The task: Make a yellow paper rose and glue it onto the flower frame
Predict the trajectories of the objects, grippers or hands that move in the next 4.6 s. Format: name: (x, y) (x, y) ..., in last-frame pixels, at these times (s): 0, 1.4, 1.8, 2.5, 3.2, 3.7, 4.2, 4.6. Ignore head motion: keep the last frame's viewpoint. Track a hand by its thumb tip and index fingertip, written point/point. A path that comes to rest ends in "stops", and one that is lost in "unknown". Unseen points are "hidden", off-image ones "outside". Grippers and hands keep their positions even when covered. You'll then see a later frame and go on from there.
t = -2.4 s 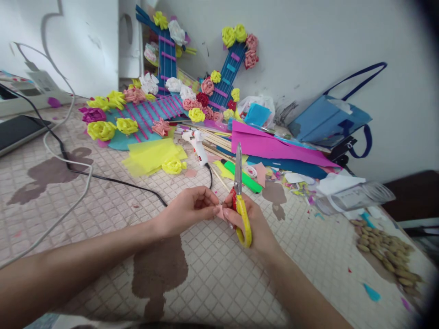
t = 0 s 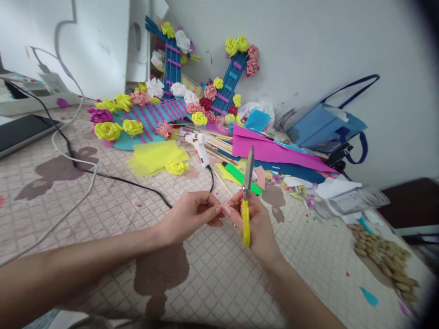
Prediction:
small pink paper piece: (224, 210) (224, 212) (223, 211) (220, 212) (223, 209) (222, 205) (221, 206) (215, 190)
left hand: (226, 209)/(221, 215) (228, 212)/(221, 217) (227, 211)/(220, 218) (231, 223)/(224, 227) (225, 208)/(217, 215) (223, 203)/(215, 210) (226, 205)/(217, 209) (220, 187)/(213, 195)

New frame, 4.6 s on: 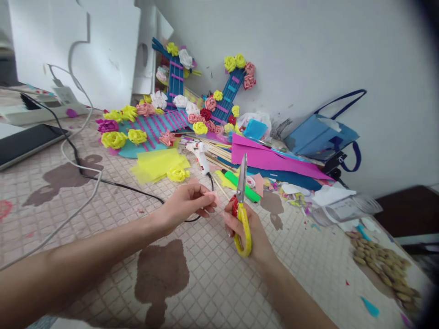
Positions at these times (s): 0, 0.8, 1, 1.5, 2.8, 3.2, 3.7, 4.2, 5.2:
scissors with red and yellow handles: (240, 202) (228, 213) (227, 213) (225, 213) (223, 212) (223, 212) (222, 212) (223, 212) (247, 195)
small pink paper piece: (215, 197) (206, 176) (205, 174) (205, 175) (203, 173) (203, 173) (205, 176) (205, 176) (224, 216)
left hand: (220, 195)/(213, 202) (207, 171)/(203, 179) (205, 171)/(203, 179) (207, 172)/(203, 180) (207, 170)/(202, 178) (206, 170)/(202, 179) (208, 173)/(204, 181) (208, 174)/(203, 182) (216, 221)/(226, 225)
right hand: (223, 213)/(227, 214) (226, 228)/(218, 228) (222, 226)/(219, 227) (216, 228)/(218, 225) (212, 225)/(221, 230) (211, 226)/(220, 232) (218, 227)/(221, 233) (218, 226)/(221, 231) (229, 213)/(232, 213)

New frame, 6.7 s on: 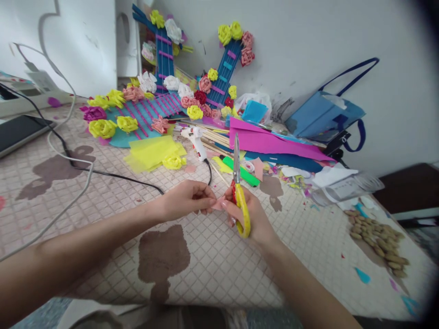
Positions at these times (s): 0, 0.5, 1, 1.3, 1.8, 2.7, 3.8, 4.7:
scissors with red and yellow handles: (237, 184) (238, 182) (238, 180) (243, 179) (245, 179) (237, 182) stops
small pink paper piece: (218, 205) (217, 195) (218, 206) (220, 203) (219, 196) (216, 197) (214, 195) (217, 201)
left hand: (219, 203)/(215, 207) (219, 196)/(211, 204) (221, 205)/(214, 211) (222, 205)/(215, 209) (224, 197)/(216, 199) (216, 192)/(216, 193) (217, 195)/(213, 199) (219, 198)/(217, 192)
right hand: (220, 202)/(226, 197) (222, 199)/(226, 199) (221, 199)/(227, 196) (224, 196)/(230, 194) (226, 195)/(231, 194) (220, 200)/(224, 197) (224, 195)/(224, 198) (220, 201)/(224, 196)

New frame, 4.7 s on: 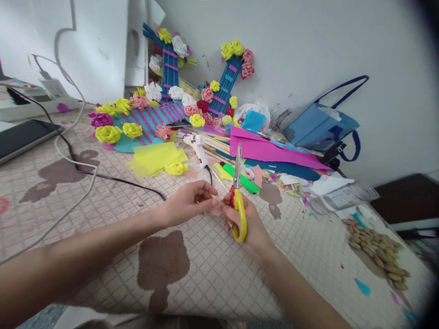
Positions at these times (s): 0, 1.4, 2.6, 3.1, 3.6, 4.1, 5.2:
left hand: (221, 204)/(218, 198) (222, 210)/(220, 213) (220, 213)/(215, 202) (221, 202)/(217, 211) (223, 207)/(217, 213) (222, 207)/(216, 214) (225, 215)/(220, 220)

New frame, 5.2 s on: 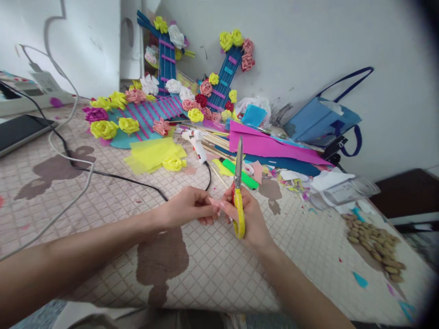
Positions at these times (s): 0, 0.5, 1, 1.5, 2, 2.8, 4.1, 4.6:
scissors with red and yellow handles: (237, 187) (238, 187) (240, 187) (240, 186) (236, 188) (231, 194) (224, 200) (224, 200)
small pink paper piece: (215, 203) (215, 204) (218, 206) (218, 205) (217, 211) (209, 192) (200, 174) (199, 174)
left hand: (224, 210)/(219, 215) (223, 221)/(220, 221) (223, 204)/(218, 211) (223, 204)/(218, 211) (222, 212)/(214, 215) (217, 187)/(207, 195) (206, 171)/(198, 177) (206, 171)/(198, 177)
right hand: (217, 202)/(228, 197) (219, 204)/(227, 197) (221, 203)/(228, 196) (221, 201)/(228, 196) (219, 207)/(226, 201) (222, 205)/(223, 208) (214, 218)/(227, 219) (214, 217)/(227, 219)

